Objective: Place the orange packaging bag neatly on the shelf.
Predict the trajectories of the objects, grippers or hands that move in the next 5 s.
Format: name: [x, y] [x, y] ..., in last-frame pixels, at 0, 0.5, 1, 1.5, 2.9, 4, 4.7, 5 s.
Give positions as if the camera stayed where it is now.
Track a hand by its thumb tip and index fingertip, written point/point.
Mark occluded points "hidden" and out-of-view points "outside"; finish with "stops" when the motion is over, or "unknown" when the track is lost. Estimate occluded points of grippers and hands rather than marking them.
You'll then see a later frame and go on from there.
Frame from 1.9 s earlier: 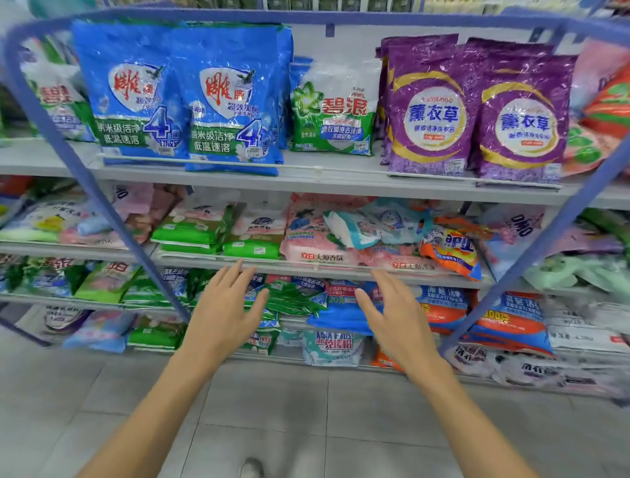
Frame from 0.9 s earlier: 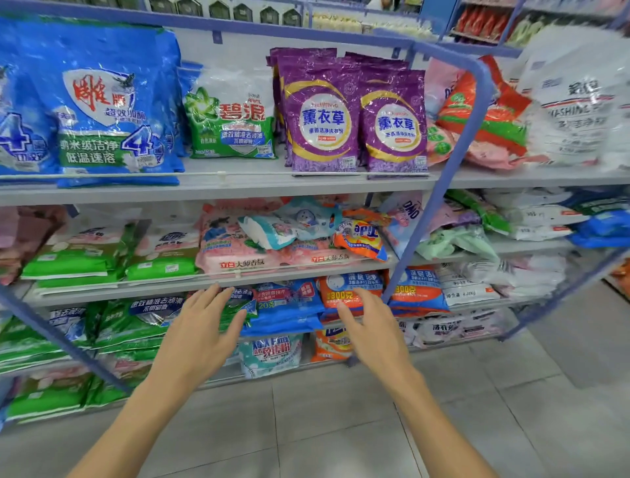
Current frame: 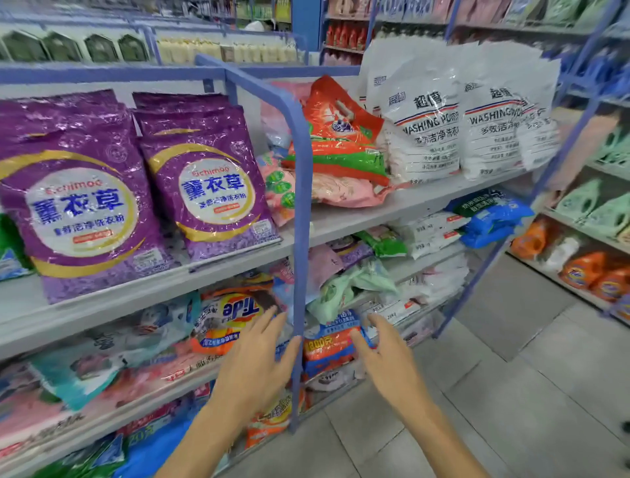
orange OMO detergent bag: [337, 133] [337, 133] [338, 142] [338, 150] [272, 251] hidden hidden hidden
left hand: [298, 334]/[286, 305] [367, 171]/[337, 156] [340, 133]/[305, 144] [350, 115]/[323, 137] [199, 225]/[246, 232] unknown
right hand: [355, 328]/[368, 310] [397, 170]/[400, 163] [373, 133]/[372, 158] [360, 134]/[356, 139] [332, 163]/[304, 176] unknown

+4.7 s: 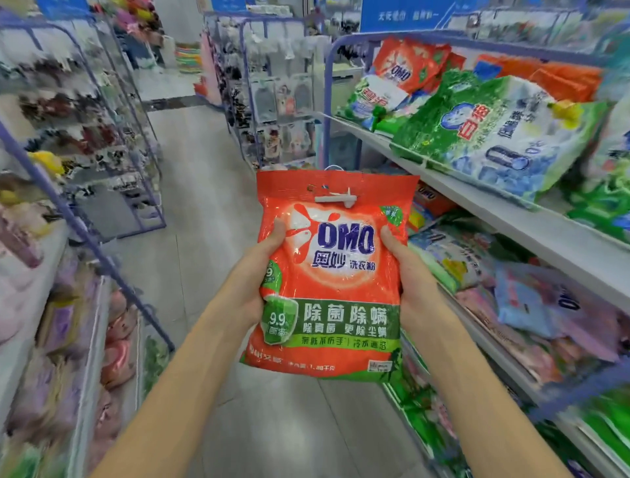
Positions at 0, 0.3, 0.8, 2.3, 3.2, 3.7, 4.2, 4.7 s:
orange OMO detergent bag: [330, 276] [313, 214] [319, 182] [386, 186] [408, 199] [410, 203] [388, 194] [388, 194]
left hand: [291, 220]/[308, 239] [296, 179]/[302, 193] [313, 162]/[314, 169] [391, 161]/[391, 167] [405, 181]/[407, 177] [378, 172]/[382, 168] [362, 167]/[357, 177] [354, 163]/[354, 166]
right hand: [378, 229]/[361, 235] [349, 186]/[338, 192] [346, 165]/[339, 172] [409, 182]/[413, 182] [425, 191]/[435, 192] [421, 190]/[431, 197] [360, 168]/[384, 182] [351, 170]/[365, 172]

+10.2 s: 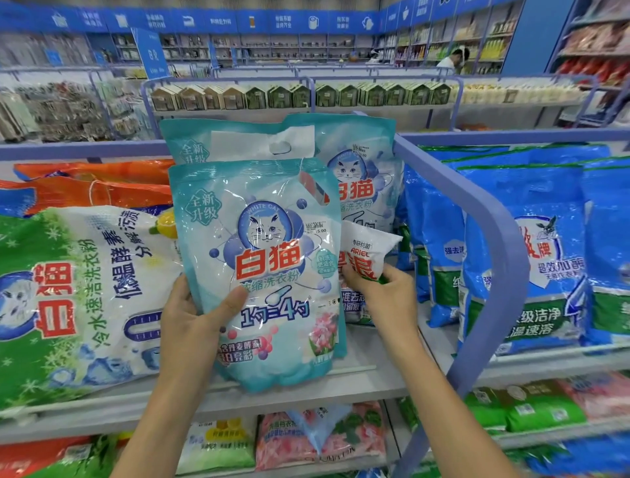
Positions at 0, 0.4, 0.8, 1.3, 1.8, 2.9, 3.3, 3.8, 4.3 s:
teal White Cat detergent pouch: [264, 271] [261, 249] [298, 237] [348, 196] [353, 208] [356, 222] stops
green and white Ariel detergent bag: [364, 266] [387, 256] [401, 261] [375, 284] hidden [333, 327] [410, 403] outside outside
left hand: [246, 293]/[225, 267] [251, 264]/[227, 254] [283, 251]/[265, 234] [325, 220]/[322, 220] [327, 239]/[319, 215] [289, 321]/[295, 330] outside/[382, 421] outside outside
right hand: [342, 268]/[349, 263] [397, 260]/[394, 261] [405, 284]/[420, 294] [389, 289]/[401, 273] unknown

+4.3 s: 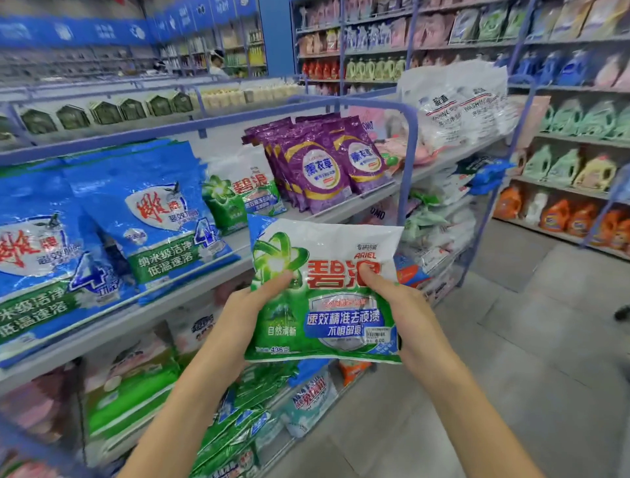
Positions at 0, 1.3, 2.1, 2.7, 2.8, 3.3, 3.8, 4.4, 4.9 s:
green and white Ariel detergent bag: [323, 291] [260, 190] [254, 194] [261, 194] [261, 194] [261, 194] hidden hidden hidden
left hand: [295, 279]/[305, 287] [220, 182]/[223, 184] [250, 219]/[233, 214] [263, 224]/[238, 215] [273, 237]/[246, 225] [244, 345]/[204, 357] outside outside outside
right hand: [359, 271]/[346, 277] [269, 173]/[267, 179] [276, 212]/[278, 195] [294, 216]/[294, 205] [304, 223]/[301, 211] [277, 302]/[263, 290] [80, 476]/[75, 435] outside outside

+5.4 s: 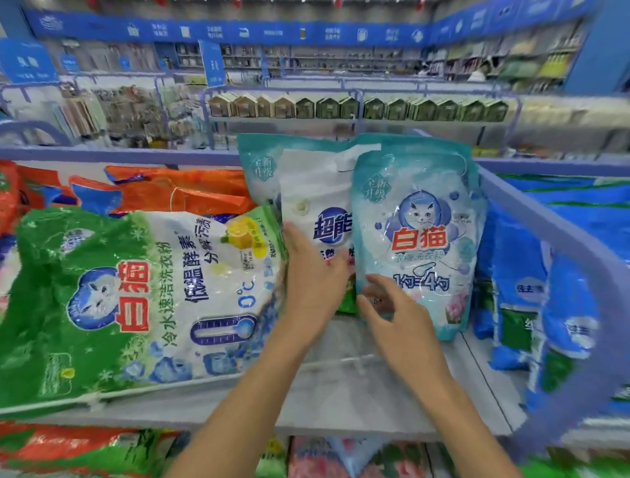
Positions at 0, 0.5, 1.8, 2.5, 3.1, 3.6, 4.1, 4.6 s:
white, pink and green Chaoneng soap powder bag: [320, 227] [327, 233] [375, 385] outside hidden hidden outside outside
left hand: [342, 249]/[294, 223] [344, 236]/[327, 230] [346, 324]/[357, 312] outside unknown
right hand: [359, 298]/[365, 277] [371, 299]/[373, 276] outside/[418, 420] unknown

